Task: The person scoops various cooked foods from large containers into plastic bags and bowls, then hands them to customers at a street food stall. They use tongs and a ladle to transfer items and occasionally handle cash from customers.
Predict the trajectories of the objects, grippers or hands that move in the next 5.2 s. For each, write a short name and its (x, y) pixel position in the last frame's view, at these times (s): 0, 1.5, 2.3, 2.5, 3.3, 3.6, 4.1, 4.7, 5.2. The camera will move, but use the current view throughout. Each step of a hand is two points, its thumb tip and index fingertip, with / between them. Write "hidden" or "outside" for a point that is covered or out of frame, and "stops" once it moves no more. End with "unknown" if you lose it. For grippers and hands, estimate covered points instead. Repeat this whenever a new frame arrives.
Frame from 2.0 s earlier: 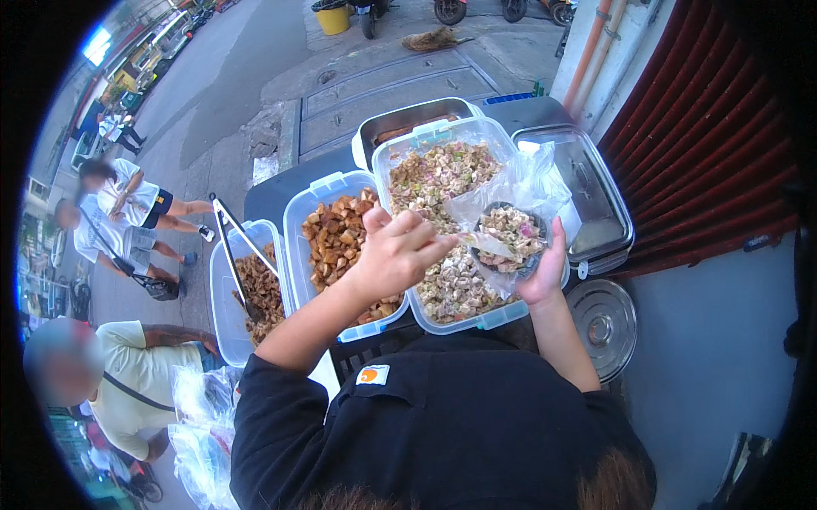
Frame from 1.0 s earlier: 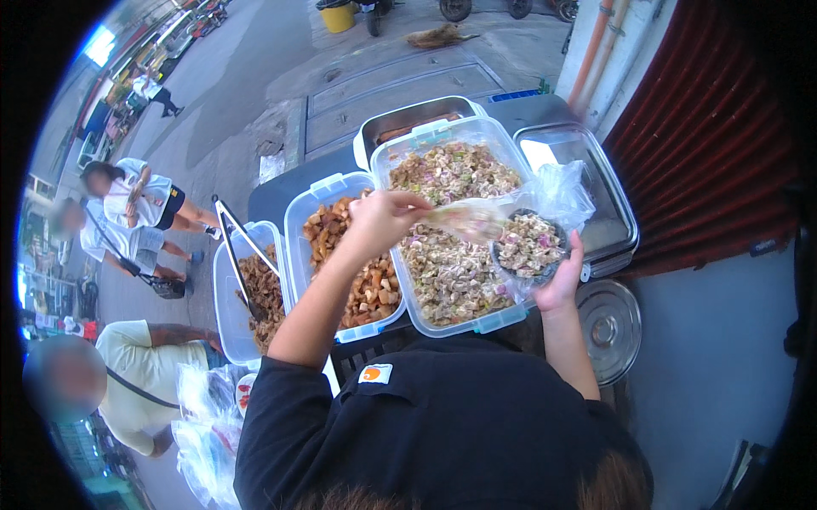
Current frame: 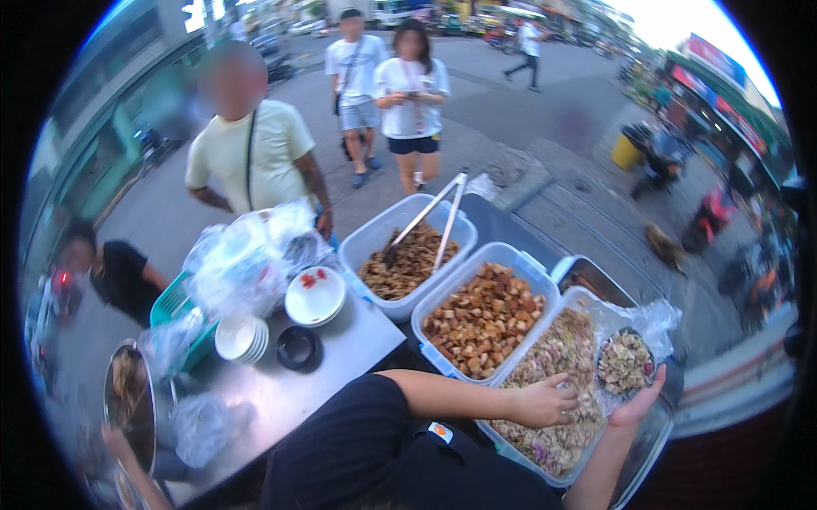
plastic-wrapped black bowl of chopped pork: (625, 362) (325, 199) (294, 172) (294, 172) hidden hidden hidden hidden hidden
translucent plastic serving spoon: (581, 385) hidden hidden (524, 354) hidden hidden hidden hidden hidden
white bowl with red flowers: (314, 295) (328, 306) (327, 314) (353, 312) (509, 352) (510, 337) (556, 349) (549, 342) (557, 357)
metal tongs: (434, 219) (434, 219) (434, 219) (434, 219) (442, 239) (422, 227) (347, 268) (322, 232) (421, 281)
left hand: (549, 416)/(558, 415) (307, 317)/(295, 310) (298, 316)/(296, 313) (325, 299)/(324, 289) (479, 187)/(471, 176) (449, 189)/(447, 179) (320, 268)/(356, 248) (300, 228)/(327, 213) (432, 284)/(437, 277)
right hand: (661, 359)/(632, 334) (369, 184)/(345, 187) (347, 241)/(349, 250) (367, 288)/(363, 282) (537, 359)/(533, 338) (540, 343)/(531, 320) (575, 368)/(574, 343) (568, 363)/(565, 336) (574, 377)/(575, 355)

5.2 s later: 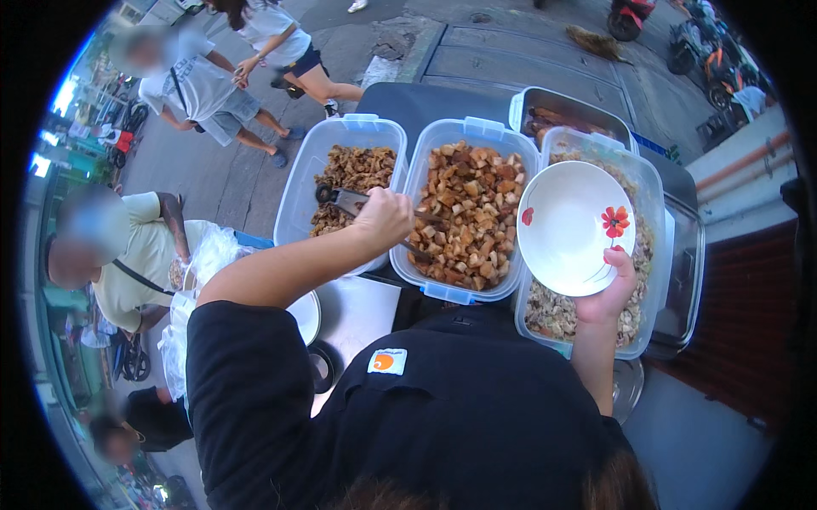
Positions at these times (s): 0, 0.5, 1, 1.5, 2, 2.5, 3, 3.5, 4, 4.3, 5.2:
white bowl with red flowers: (576, 228) (591, 245) (569, 235) (583, 241) (583, 239) (571, 228) (562, 233) (547, 226) (568, 223) (609, 226) (589, 237)
metal tongs: (377, 217) (352, 173) (414, 210) (402, 147) (425, 152) (390, 208) (391, 203) (362, 205) (376, 222) (383, 211) (366, 165)
fried pork cube: hidden hidden hidden hidden hidden hidden hidden (525, 219) (548, 228) (587, 227) (567, 242)
left hand: (390, 217)/(390, 205) (358, 178)/(372, 163) (410, 216)/(419, 202) (403, 156)/(412, 127) (419, 185)/(411, 155) (406, 218)/(410, 205) (400, 224)/(408, 204) (344, 231)/(368, 177) (388, 236)/(408, 204) (382, 218)/(402, 208) (374, 187)/(382, 152)
right hand: (609, 251)/(595, 217) (624, 269)/(610, 231) (606, 255)/(588, 220) (617, 260)/(600, 224) (617, 256)/(597, 219) (610, 246)/(591, 212) (599, 247)/(582, 218) (587, 224)/(574, 205) (614, 229)/(595, 206) (651, 241)/(635, 214) (633, 246)/(614, 219)

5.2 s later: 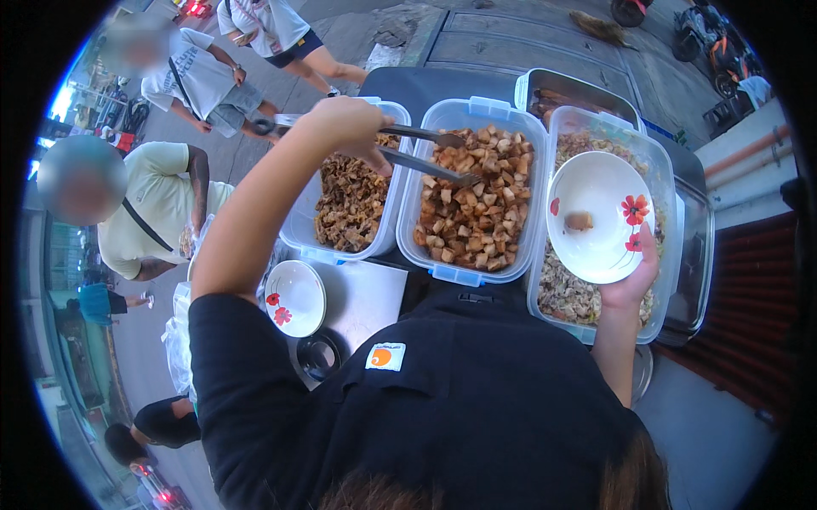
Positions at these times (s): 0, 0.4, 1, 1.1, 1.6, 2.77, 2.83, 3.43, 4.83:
white bowl with red flowers: (600, 217) (576, 215) (555, 211) (537, 211) (539, 212) (538, 220) (539, 219) (514, 213) (492, 217)
metal tongs: (370, 144) (367, 209) (338, 186) (351, 185) (351, 215) (317, 203) (316, 202) (304, 211) (244, 207)
fried pork cube: (578, 222) (556, 221) (539, 220) (502, 191) (520, 220) (513, 226) (514, 225) (487, 221) hidden
left hand: (378, 166)/(386, 131) (381, 223)/(392, 202) (324, 210)/(344, 164) (345, 205)/(372, 153) (365, 238)/(376, 217) (305, 227)/(333, 172) (287, 231)/(310, 173) (316, 218)/(322, 199) (246, 229)/(244, 185)
right hand: (645, 225)/(626, 198) (624, 220)/(603, 196) (597, 208)/(577, 190) (581, 204)/(559, 187) (585, 205)/(559, 185) (579, 212)/(558, 194) (581, 212)/(561, 195) (554, 203)/(530, 183) (535, 187)/(506, 178)

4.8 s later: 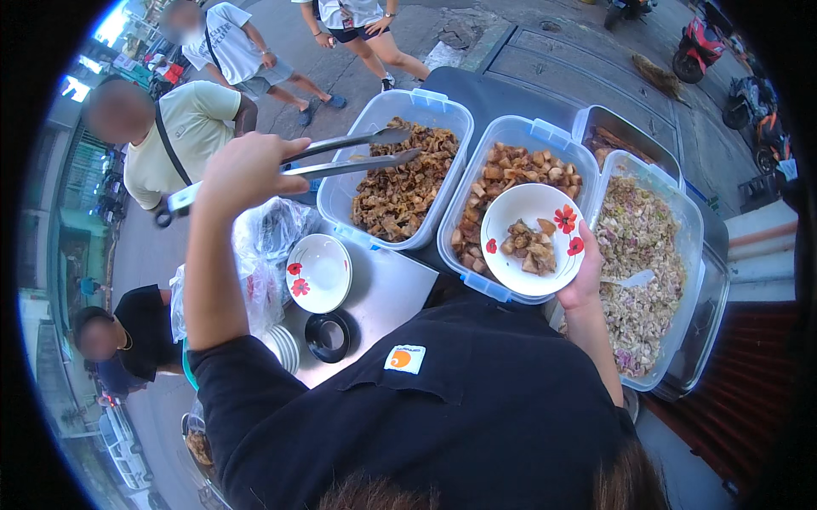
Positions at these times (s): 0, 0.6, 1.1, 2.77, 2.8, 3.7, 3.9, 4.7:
white bowl with red flowers: (534, 238) (523, 242) (508, 235) (514, 235) (516, 231) (520, 223) (520, 221) (508, 239)
metal tongs: (296, 168) (325, 186) (366, 210) (339, 212) (333, 203) (323, 169) (346, 226) (373, 228)
left hand: (293, 190)/(301, 146) (332, 194)/(338, 182) (347, 236)/(377, 183) (325, 233)/(345, 182) (319, 229)/(339, 177) (305, 192)/(319, 152) (319, 249)/(352, 203) (360, 250)/(394, 209)
right hand: (580, 220)/(555, 205) (572, 223)/(544, 208) (553, 211)/(524, 199) (561, 214)/(533, 200) (563, 212)/(535, 199) unknown

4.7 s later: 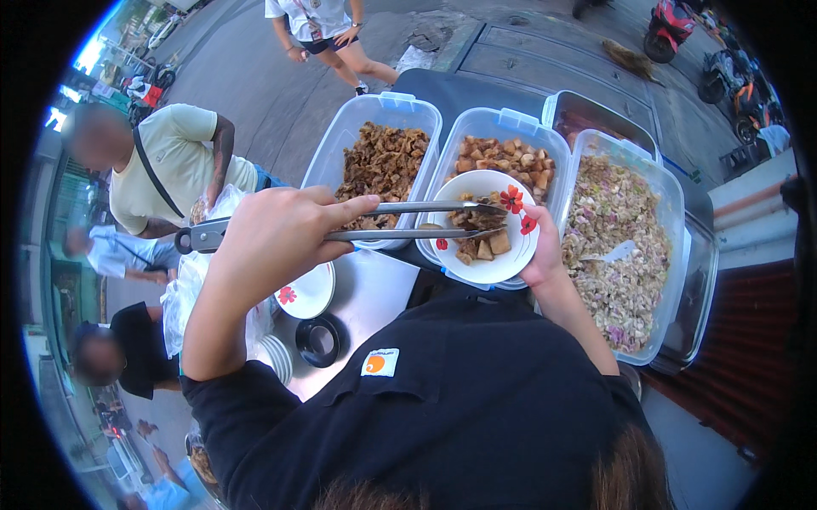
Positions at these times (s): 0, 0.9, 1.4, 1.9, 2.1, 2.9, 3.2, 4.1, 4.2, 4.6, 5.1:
white bowl with red flowers: (483, 226) (428, 236) (417, 239) (430, 217) (405, 231) (361, 418) (325, 414) (295, 428) stops
metal tongs: (347, 226) (272, 283) (269, 284) (367, 211) (370, 211) (381, 210) stops
crumpled clear plastic bag: hidden hidden hidden (302, 465) (302, 465) (302, 465) (305, 465) (252, 409) (256, 421) (256, 441) (256, 441)
small white bowl in plastic bag: hidden hidden hidden (196, 303) (196, 303) (196, 303) (196, 303) (196, 303) (196, 303) (210, 269) (176, 414)
left hand: (334, 246)/(362, 203) (260, 317)/(264, 254) (268, 310)/(265, 257) (373, 200)/(366, 204) (377, 264)/(397, 268) (338, 478)/(331, 474) (331, 478)/(295, 474) (254, 434)/(233, 422) (262, 450)/(238, 441) outside outside
right hand: (527, 205)/(498, 190) (472, 204)/(438, 199) (461, 202)/(432, 203) (474, 169)/(446, 172) (434, 170)/(406, 185) (362, 386)/(355, 386) (342, 390)/(333, 374) (228, 287)/(213, 272) (191, 224)/(171, 214) (195, 231)/(186, 226) (118, 313)/(115, 295)

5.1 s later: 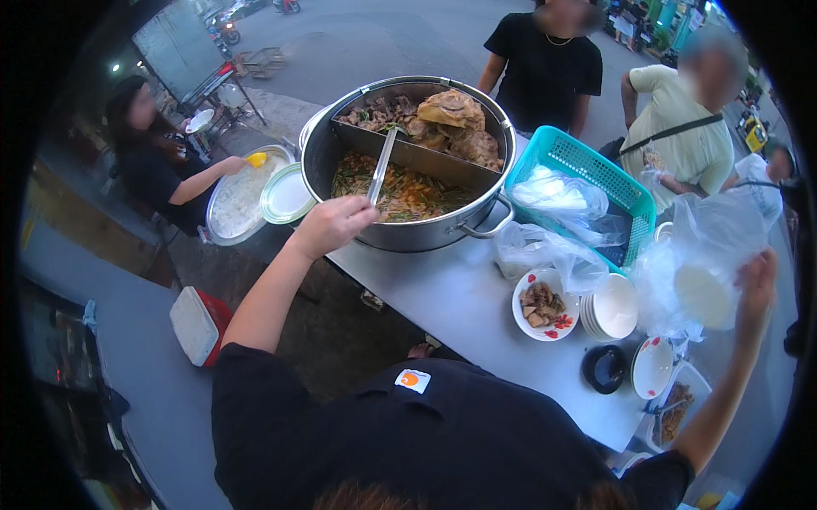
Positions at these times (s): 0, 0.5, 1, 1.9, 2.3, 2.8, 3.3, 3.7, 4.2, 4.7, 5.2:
small white bowl in plastic bag: (706, 293) (444, 256) (443, 279) (443, 279) (445, 279) (452, 287) stops
metal ladle: (382, 168) (341, 155) (364, 195) (357, 155) (358, 129) (393, 158) (427, 272) (402, 270) (326, 155) (358, 197) (351, 174)
left hand: (361, 223)/(372, 215) (288, 131)/(295, 132) (360, 206)/(356, 203) (305, 92)/(314, 101) (288, 41)/(297, 50) (318, 38)/(330, 47) (394, 280)/(393, 272) (319, 318)/(324, 320) (282, 139)/(287, 138) (359, 195)/(357, 190) (341, 164)/(337, 163)
right hand: (752, 262)/(751, 247) (523, 283)/(521, 277) (488, 328)/(522, 311) (467, 316)/(478, 310) (471, 308)/(483, 284) (493, 321)/(521, 297) (488, 323)/(520, 301) (495, 321)/(503, 303) (499, 326)/(502, 307) (501, 324)/(503, 303) (507, 325)/(507, 305)

